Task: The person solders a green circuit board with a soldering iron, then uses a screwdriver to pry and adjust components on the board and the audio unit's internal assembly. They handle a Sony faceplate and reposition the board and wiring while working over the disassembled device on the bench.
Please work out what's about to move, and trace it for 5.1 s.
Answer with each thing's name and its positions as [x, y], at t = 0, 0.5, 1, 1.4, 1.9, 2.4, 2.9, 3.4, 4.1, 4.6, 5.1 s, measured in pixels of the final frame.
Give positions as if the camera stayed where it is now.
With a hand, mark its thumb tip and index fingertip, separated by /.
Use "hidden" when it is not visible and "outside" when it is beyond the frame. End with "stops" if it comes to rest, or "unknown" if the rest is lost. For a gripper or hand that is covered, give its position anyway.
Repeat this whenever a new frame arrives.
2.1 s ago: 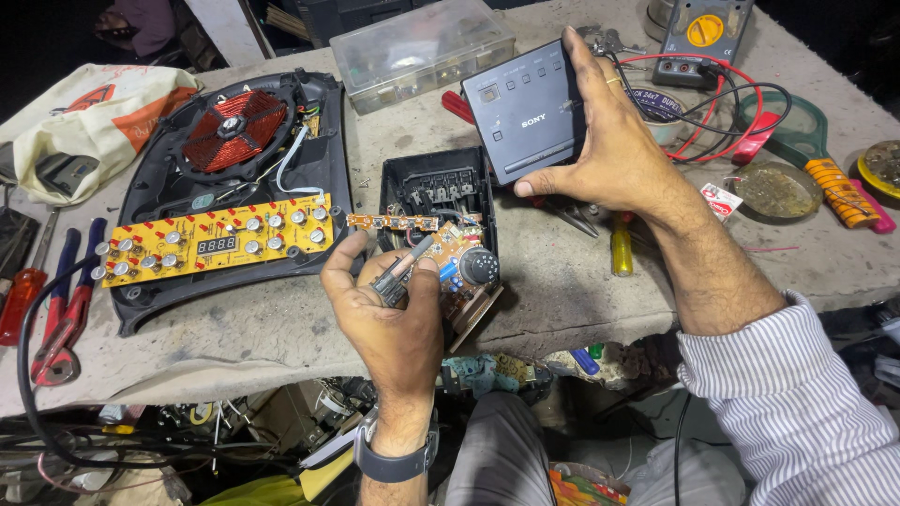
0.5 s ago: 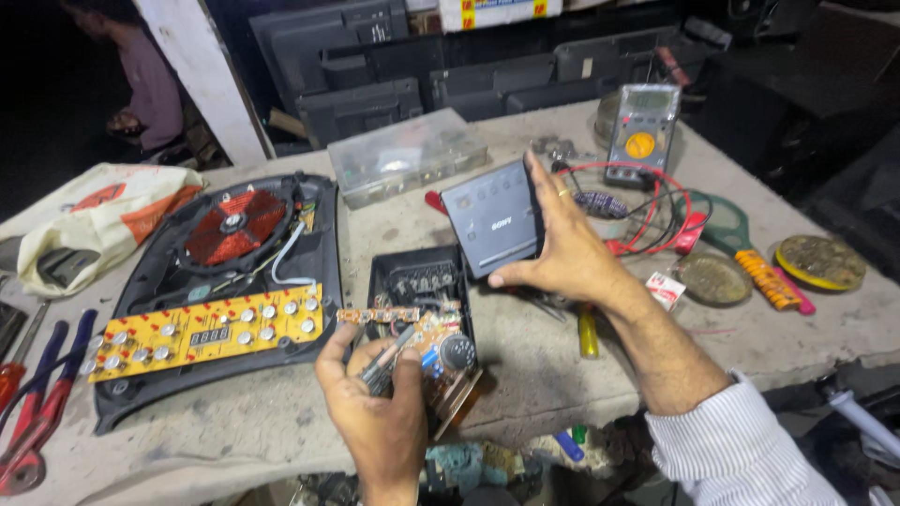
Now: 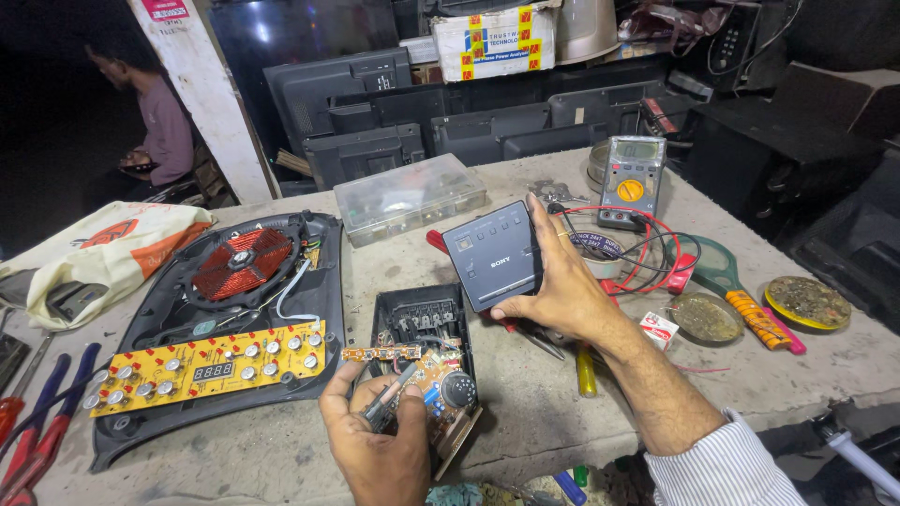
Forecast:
left hand: [414, 390]/[358, 367] [415, 390]/[359, 366] [407, 390]/[355, 363] [407, 391]/[353, 365] [411, 392]/[353, 360] [413, 401]/[365, 364] [379, 401]/[370, 365] [395, 411]/[369, 360] [387, 410]/[369, 360] [391, 410]/[372, 360] [398, 416]/[373, 359]
right hand: [496, 318]/[536, 197] [499, 313]/[529, 197] [512, 299]/[533, 198] [509, 310]/[525, 206] [508, 307]/[531, 207] [510, 288]/[538, 203] [523, 260]/[530, 224] [479, 302]/[475, 272] [418, 330]/[407, 311] [409, 326]/[401, 305] [437, 353]/[432, 316]

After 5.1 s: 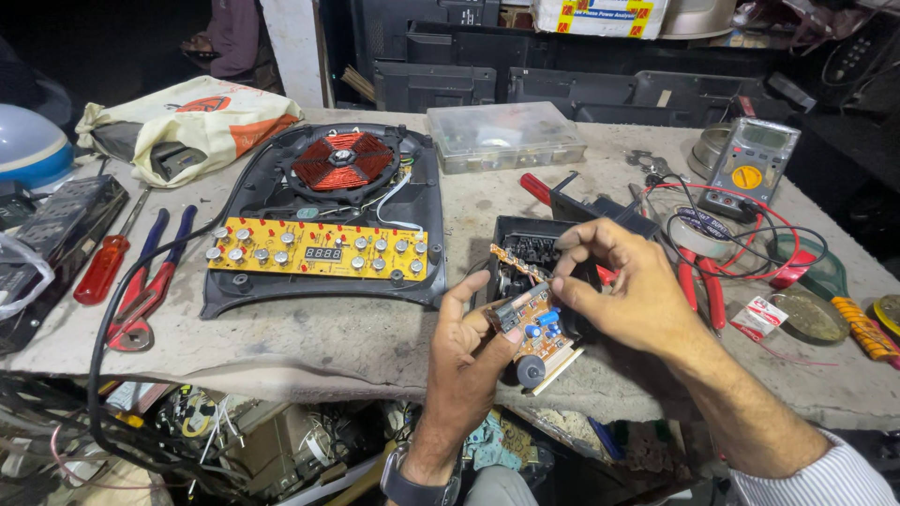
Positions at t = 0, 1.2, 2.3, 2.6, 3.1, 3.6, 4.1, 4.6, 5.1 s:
left hand: [517, 331]/[487, 276] [528, 344]/[480, 272] [517, 337]/[479, 267] [513, 335]/[476, 268] [509, 330]/[475, 267] [523, 319]/[477, 277] [521, 309]/[478, 277] stops
right hand: [561, 283]/[562, 247] [554, 298]/[549, 286] [563, 297]/[557, 279] [581, 290]/[568, 267] [555, 294]/[547, 273] [555, 297]/[548, 266] [627, 279]/[639, 238] [627, 286]/[640, 254] [661, 284]/[643, 296]

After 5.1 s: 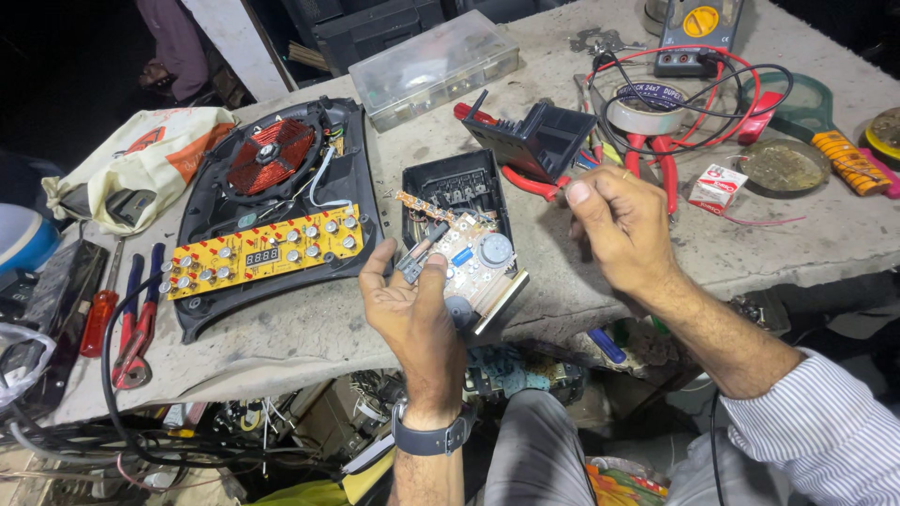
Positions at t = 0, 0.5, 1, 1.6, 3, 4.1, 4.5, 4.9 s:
black Sony faceplate: [532, 138] [532, 138] [532, 138] [532, 138] [532, 138] [551, 108] stops
left hand: [435, 259]/[393, 240] [438, 258]/[398, 240] [442, 264]/[405, 240] [442, 267]/[400, 240] [443, 267]/[406, 237] [454, 273]/[408, 243] stops
right hand: [575, 189]/[570, 206] [524, 268]/[529, 255] [497, 281]/[520, 235] [501, 279]/[521, 239] [507, 284]/[521, 234] [596, 105]/[588, 115] stops

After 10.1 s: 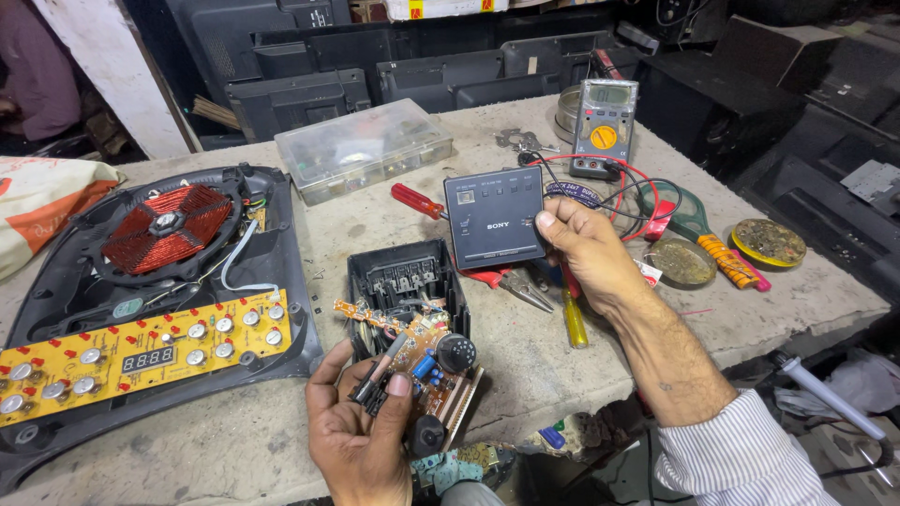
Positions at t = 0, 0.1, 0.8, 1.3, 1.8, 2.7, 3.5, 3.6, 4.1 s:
black Sony faceplate: [496, 218] [496, 219] [495, 219] [496, 220] [496, 220] [495, 220] [487, 225] [486, 226] [480, 237]
right hand: [540, 216]/[525, 219] [539, 217]/[524, 220] [539, 217]/[526, 221] [540, 216]/[527, 221] [541, 216]/[525, 222] [540, 217]/[527, 223] [529, 231]/[532, 215] [528, 236]/[528, 219] [497, 320]/[501, 297]

